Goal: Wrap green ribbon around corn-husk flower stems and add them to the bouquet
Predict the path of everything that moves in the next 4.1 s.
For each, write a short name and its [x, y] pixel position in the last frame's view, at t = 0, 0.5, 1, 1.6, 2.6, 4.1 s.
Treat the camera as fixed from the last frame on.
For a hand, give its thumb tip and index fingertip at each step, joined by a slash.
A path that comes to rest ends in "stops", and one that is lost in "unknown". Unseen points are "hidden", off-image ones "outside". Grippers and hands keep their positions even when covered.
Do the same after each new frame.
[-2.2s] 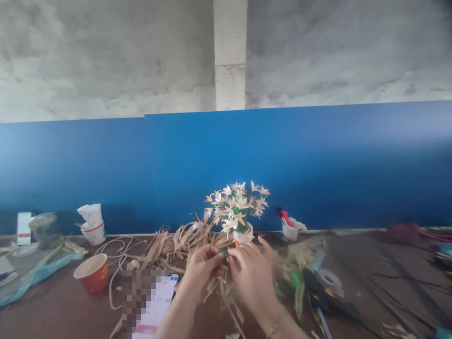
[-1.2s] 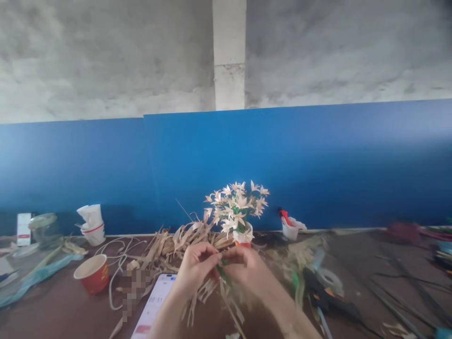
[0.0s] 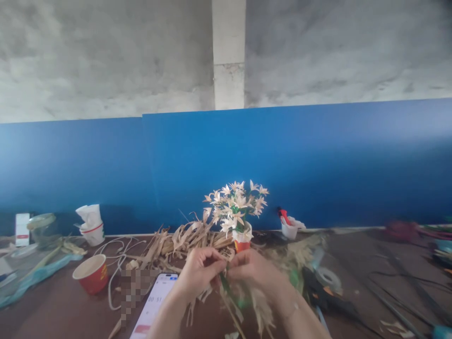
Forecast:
corn-husk flower sprig: [227, 266] [224, 258] stops
green ribbon: [226, 282] [224, 271] stops
left hand: [229, 262]/[225, 267] [226, 253]/[221, 263] [225, 251]/[220, 255] [225, 251]/[219, 261] [224, 250]/[219, 258] [224, 251]/[220, 256]
right hand: [229, 274]/[230, 278] [230, 255]/[225, 261] [231, 253]/[226, 257] [229, 264]/[225, 257] [230, 253]/[229, 261] [234, 252]/[227, 256]

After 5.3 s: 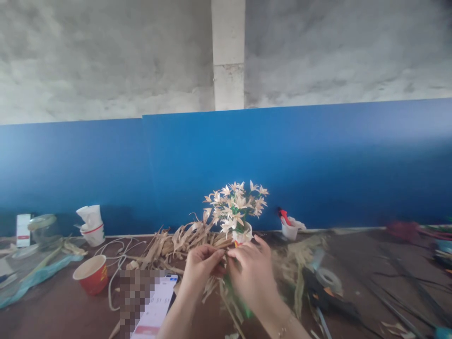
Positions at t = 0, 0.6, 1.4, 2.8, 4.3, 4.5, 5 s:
corn-husk flower sprig: [225, 256] [227, 263] [236, 255] [232, 242] [235, 239] [236, 240] [231, 238]
green ribbon: [230, 281] [226, 287] [223, 275] [215, 273] [225, 285] [228, 286] [226, 279]
left hand: [226, 251]/[222, 259] [228, 260]/[225, 266] [217, 251]/[215, 260] [209, 244]/[205, 249] [215, 258]/[222, 257] [217, 254]/[219, 253] [210, 244]/[207, 251]
right hand: [232, 255]/[228, 262] [228, 266]/[227, 273] [233, 261]/[227, 249] [231, 248]/[226, 248] [246, 240]/[245, 252] [247, 238]/[247, 244] [247, 239]/[247, 223]

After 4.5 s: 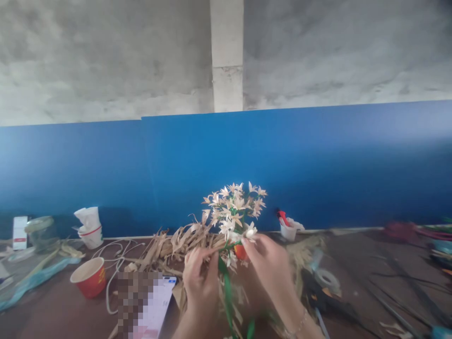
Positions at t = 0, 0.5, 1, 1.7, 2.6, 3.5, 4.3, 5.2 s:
green ribbon: [227, 287] [225, 281] [222, 280] [223, 282] [227, 279] [231, 279] [232, 278] [232, 271]
left hand: [216, 255]/[218, 254] [209, 246]/[206, 253] [214, 250]/[216, 251] [221, 254]/[223, 261] [227, 258]/[231, 264] [232, 261]/[239, 262] [231, 262]/[240, 264] [228, 255]/[227, 256]
right hand: [246, 239]/[246, 245] [245, 240]/[246, 225] [244, 240]/[243, 242] [241, 240]/[240, 244] [247, 240]/[247, 243] [247, 240]/[253, 244] [248, 239]/[254, 248] [228, 247]/[226, 248]

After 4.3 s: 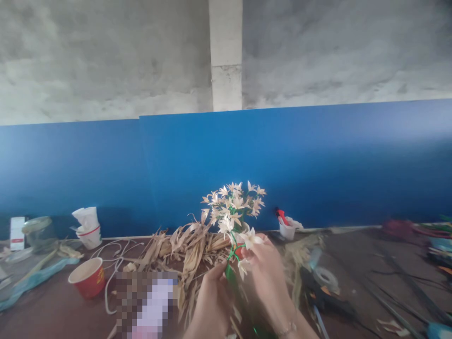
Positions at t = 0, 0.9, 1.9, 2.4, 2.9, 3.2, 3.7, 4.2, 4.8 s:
corn-husk flower sprig: [235, 244] [238, 237] [238, 236] [234, 233] [214, 232] [219, 235] [220, 236] [215, 235] [217, 232]
green ribbon: [231, 277] [231, 270] [245, 313] [249, 317] [253, 321] [249, 322] [248, 322] [222, 268] [240, 319]
left hand: [230, 261]/[239, 263] [227, 254]/[226, 255] [226, 253]/[227, 252] [232, 253]/[231, 248] [222, 249]/[223, 256] [225, 251]/[225, 258] [223, 253]/[223, 261] [222, 250]/[221, 256] [224, 251]/[221, 257]
right hand: [247, 238]/[253, 247] [227, 246]/[225, 247] [225, 250]/[225, 254] [232, 251]/[230, 256] [226, 261]/[223, 267] [228, 267]/[223, 269] [227, 269]/[223, 274] [222, 269]/[227, 273] [225, 262]/[227, 270]

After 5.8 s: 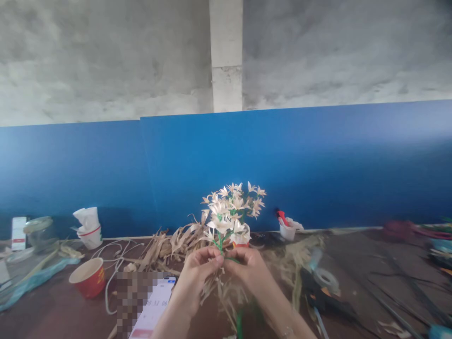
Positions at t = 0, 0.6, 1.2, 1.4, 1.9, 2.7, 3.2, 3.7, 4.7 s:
corn-husk flower sprig: [222, 234] [216, 234] [231, 239] [229, 236] [230, 241] [234, 241] [233, 242] [233, 241] [231, 239]
green ribbon: [239, 318] [226, 264] [234, 280] [236, 282] [242, 329] [246, 329] [244, 322] [252, 324] [238, 321]
left hand: [223, 256]/[218, 259] [223, 254]/[220, 259] [231, 266]/[232, 268] [232, 266]/[230, 273] [226, 280]/[229, 274] [239, 277]/[234, 282] [241, 281]/[233, 286] [240, 280]/[232, 280] [238, 272]/[229, 281]
right hand: [220, 262]/[225, 267] [232, 261]/[231, 264] [228, 259]/[231, 263] [228, 260]/[230, 264] [232, 265]/[231, 265] [233, 268]/[239, 272] [234, 271]/[237, 272] [232, 271]/[238, 273] [232, 266]/[236, 271]

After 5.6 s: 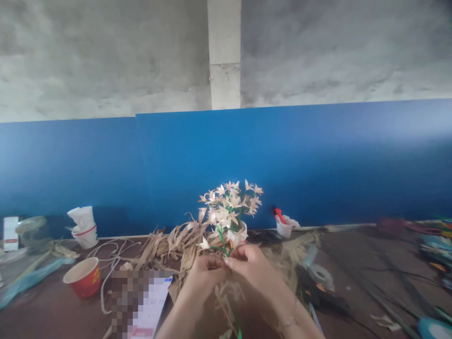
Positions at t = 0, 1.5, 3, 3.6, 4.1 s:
corn-husk flower sprig: [222, 237] [212, 232] stops
green ribbon: [237, 325] [207, 293] [242, 314] stops
black hot glue gun: [315, 290] hidden [251, 262] stops
left hand: [230, 271]/[227, 276] [226, 257]/[218, 261] [226, 255]/[225, 265] [224, 255]/[224, 264] [222, 254]/[223, 264]

